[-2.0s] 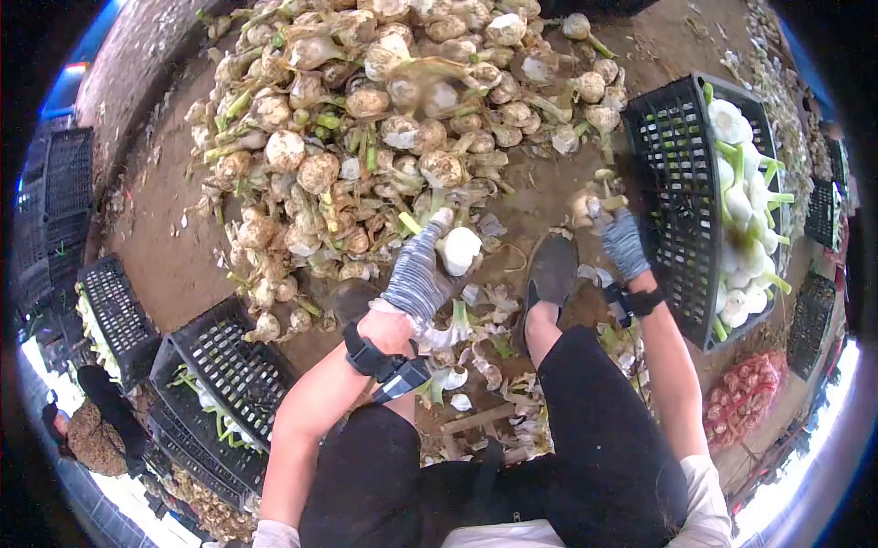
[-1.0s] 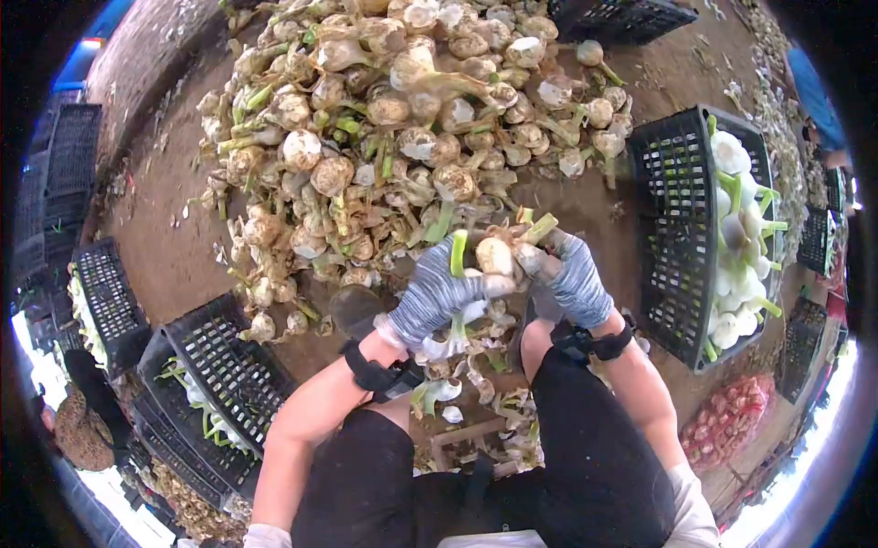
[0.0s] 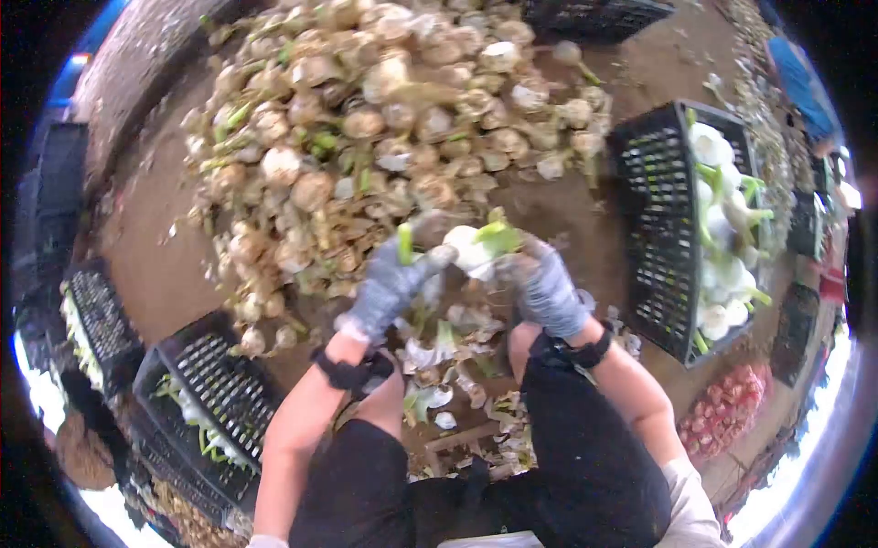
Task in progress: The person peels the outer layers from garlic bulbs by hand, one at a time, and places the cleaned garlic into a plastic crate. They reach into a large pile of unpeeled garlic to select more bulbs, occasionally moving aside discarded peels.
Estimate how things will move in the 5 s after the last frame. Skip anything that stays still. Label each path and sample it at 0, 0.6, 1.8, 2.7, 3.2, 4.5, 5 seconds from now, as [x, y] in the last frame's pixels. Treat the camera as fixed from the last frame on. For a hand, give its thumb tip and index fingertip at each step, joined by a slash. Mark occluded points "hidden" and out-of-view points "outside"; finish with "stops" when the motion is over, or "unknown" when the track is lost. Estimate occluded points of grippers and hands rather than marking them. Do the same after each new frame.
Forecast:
small peeled garlic bulb with green stem: [423, 281] [422, 259] [417, 270] [428, 252] [290, 291] hidden hidden
garlic bulb with green stem: [466, 248] [481, 267] [475, 272] [502, 238] [773, 196] hidden hidden
garlic bulb with thick green stem: [550, 166] [550, 166] [550, 166] [550, 166] [550, 166] [450, 239] [461, 252]
left hand: [450, 260]/[450, 232] [466, 269]/[463, 253] [462, 275]/[463, 247] [480, 244]/[477, 224] [253, 253]/[275, 246] [473, 267]/[444, 209] [475, 284]/[448, 226]
right hand: [499, 262]/[489, 248] [519, 244]/[511, 236] [498, 259]/[492, 249] [478, 279]/[447, 249] [763, 194]/[789, 191] [480, 266]/[485, 223] [484, 246]/[480, 234]

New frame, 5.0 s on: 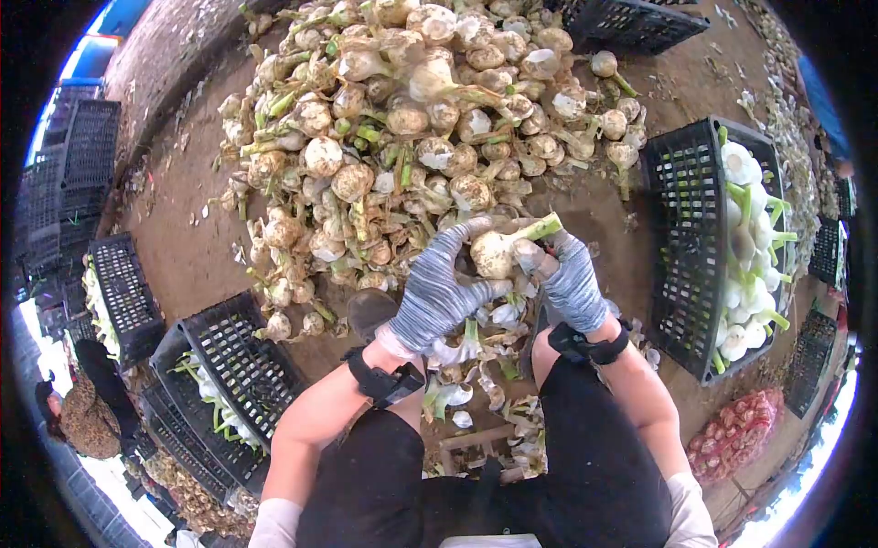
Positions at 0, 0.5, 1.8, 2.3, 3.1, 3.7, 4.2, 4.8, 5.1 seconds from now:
garlic bulb with thick green stem: [494, 253] [485, 253] [476, 255] [474, 226] [539, 280] hidden hidden hidden hidden
large garlic bulb with long stem: [623, 155] [623, 155] [623, 155] [623, 155] [623, 155] [623, 155] [522, 260] [508, 262] [482, 251]
left hand: [509, 285]/[486, 227] [449, 223]/[483, 233] [439, 231]/[468, 226] [444, 224]/[445, 216] [546, 282]/[537, 248] [523, 286]/[527, 281] [537, 299]/[511, 217] [524, 300]/[498, 220] [465, 220]/[496, 235]
right hand: [520, 249]/[516, 237] [513, 267]/[509, 244] [514, 283]/[499, 282] [572, 294]/[553, 256] [566, 283]/[560, 233] [623, 183]/[636, 177] [582, 233]/[566, 228] [540, 260]/[532, 243] [529, 281]/[522, 256]

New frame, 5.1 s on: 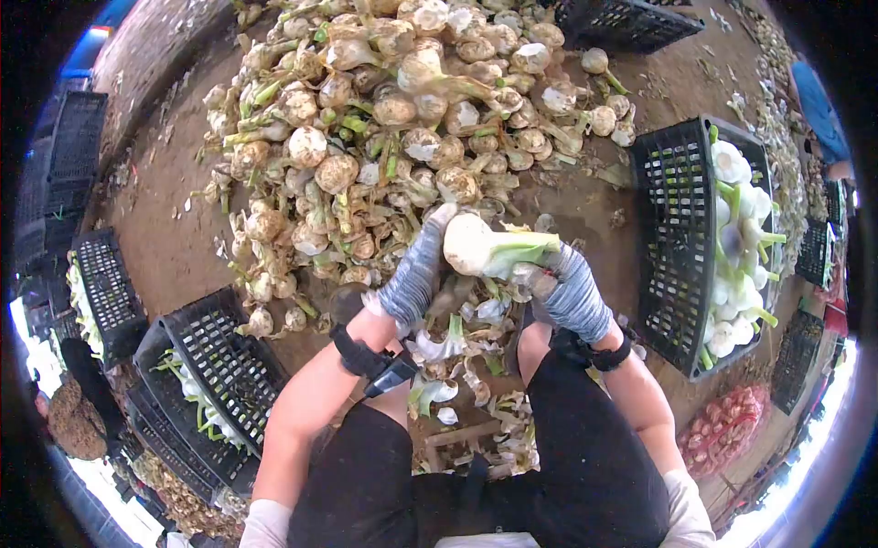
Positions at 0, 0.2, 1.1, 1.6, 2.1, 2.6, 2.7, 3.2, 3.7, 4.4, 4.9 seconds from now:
large garlic bulb with long stem: [469, 244] [474, 255] [502, 260] [467, 217] [474, 213] [547, 264] [594, 249] [778, 200] hidden hidden hidden
garlic bulb with green stem: [457, 185] [457, 185] [457, 185] [457, 185] [457, 185] [457, 185] [457, 185] [461, 193] [492, 236] [502, 243] [497, 248]
left hand: [452, 212]/[483, 228] [454, 211]/[483, 228] [485, 265]/[481, 244] [426, 221]/[442, 212] [430, 218]/[444, 212] [519, 265]/[507, 228] [525, 273]/[510, 210] [469, 219]/[456, 165] [490, 256]/[492, 216] [509, 279]/[492, 210] [480, 239]/[493, 224]
right hand: [517, 275]/[510, 250] [519, 272]/[516, 240] [565, 229]/[544, 220] [593, 268]/[559, 251] [525, 270]/[537, 228] [554, 251]/[531, 246] [619, 236]/[577, 225] [721, 210]/[681, 176] [519, 224]/[511, 215] [534, 233]/[525, 222] [527, 263]/[522, 240]

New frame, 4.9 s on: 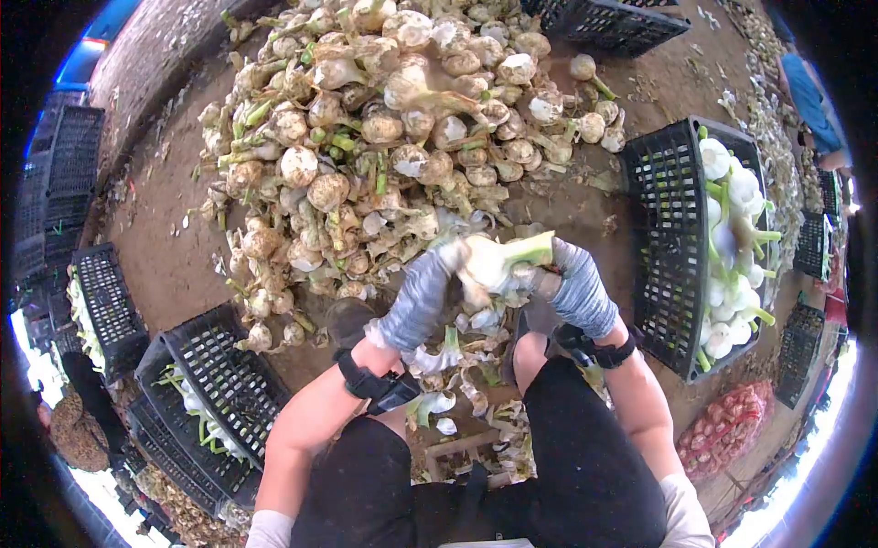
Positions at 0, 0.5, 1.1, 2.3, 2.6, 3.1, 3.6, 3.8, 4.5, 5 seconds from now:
garlic bulb with green stem: [484, 262] [470, 259] [475, 258] [463, 253] [505, 271] [761, 280] hidden hidden hidden hidden
small garlic bulb with short stem: hidden hidden hidden hidden hidden hidden [435, 239] [474, 260] [481, 268] [472, 271]
left hand: [466, 254]/[481, 238] [456, 243]/[458, 221] [466, 254]/[458, 234] [438, 240]/[456, 232] [483, 258]/[485, 248] [434, 269]/[426, 246] [432, 237]/[425, 213] [479, 261]/[469, 228] [490, 293]/[477, 244] [454, 249]/[477, 259]
right hand: [515, 276]/[510, 253] [498, 270]/[496, 248] [510, 267]/[498, 247] [544, 258]/[520, 233] [527, 276]/[526, 236] [743, 293]/[725, 246] [468, 281]/[474, 237] [475, 274]/[484, 235] [499, 252]/[492, 244] [502, 275]/[494, 256]

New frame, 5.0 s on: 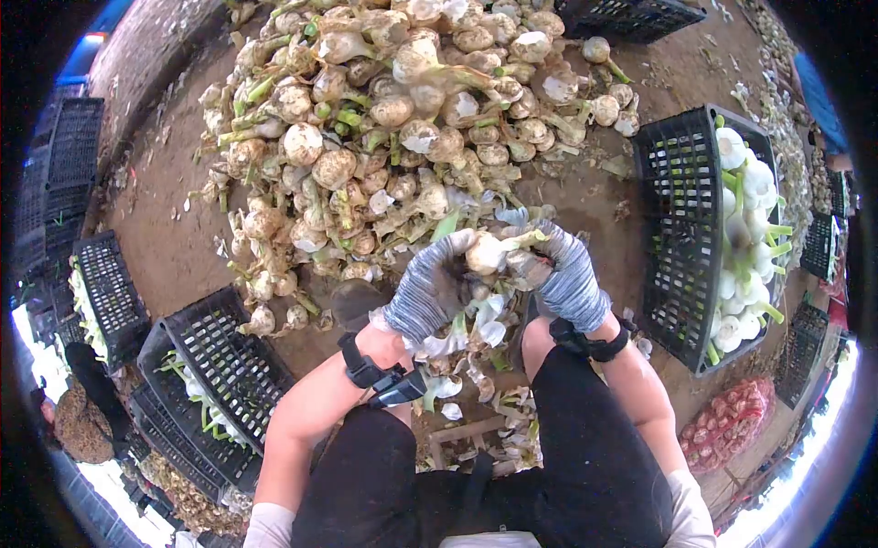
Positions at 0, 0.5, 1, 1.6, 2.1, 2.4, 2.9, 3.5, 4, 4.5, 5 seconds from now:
small garlic bulb with short stem: [484, 252] [475, 236] [475, 240] [464, 245] [464, 232] [467, 230] [457, 251] [447, 254] [454, 259] stops
small garlic bulb with thin stem: hidden hidden hidden hidden hidden hidden [506, 169] [470, 221] [476, 241] [485, 250] [487, 251]
left hand: [466, 229]/[490, 240] [492, 253]/[476, 214] [455, 216]/[474, 216] [438, 222]/[464, 217] [437, 226]/[461, 219] [440, 217]/[459, 220] [434, 223]/[451, 220] [457, 217]/[464, 207] [493, 262]/[476, 213] [500, 279]/[486, 228] [498, 277]/[491, 232]
right hand: [515, 257]/[508, 237] [512, 248]/[506, 239] [506, 256]/[494, 243] [529, 275]/[527, 267] [500, 258]/[502, 210] [569, 243]/[556, 215] [507, 173]/[508, 152] [486, 237]/[494, 220] [504, 247]/[503, 226] [508, 236]/[499, 228] [508, 241]/[504, 232]

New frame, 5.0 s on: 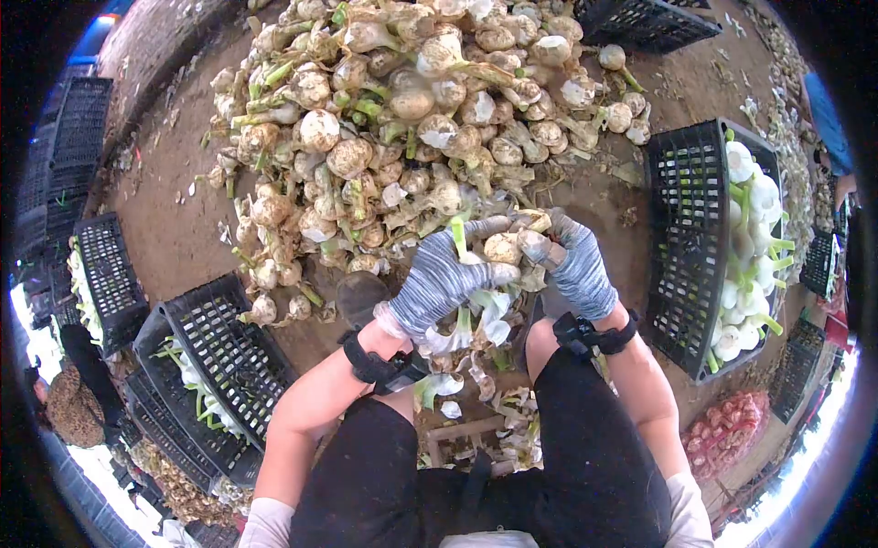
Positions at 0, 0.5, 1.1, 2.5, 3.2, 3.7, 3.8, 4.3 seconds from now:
small garlic bulb with short stem: [468, 260] [457, 257] [465, 271] [452, 251] [447, 258] [447, 258] [439, 257] [163, 375]
small garlic bulb with thin stem: [503, 248] [493, 231] [487, 229] [494, 242] [472, 228] [470, 225] [461, 228] [171, 356]
left hand: [515, 274]/[508, 229] [499, 249]/[495, 211] [476, 228]/[488, 210] [491, 246]/[480, 222] [463, 242]/[469, 222] [442, 222]/[459, 220] [436, 222]/[453, 218] [166, 358]/[164, 351]
right hand: [525, 238]/[520, 230] [519, 237]/[513, 224] [515, 240]/[510, 220] [525, 249]/[524, 224] [535, 314]/[520, 302] [515, 220]/[518, 217] [546, 206]/[538, 209] [521, 185]/[528, 167]

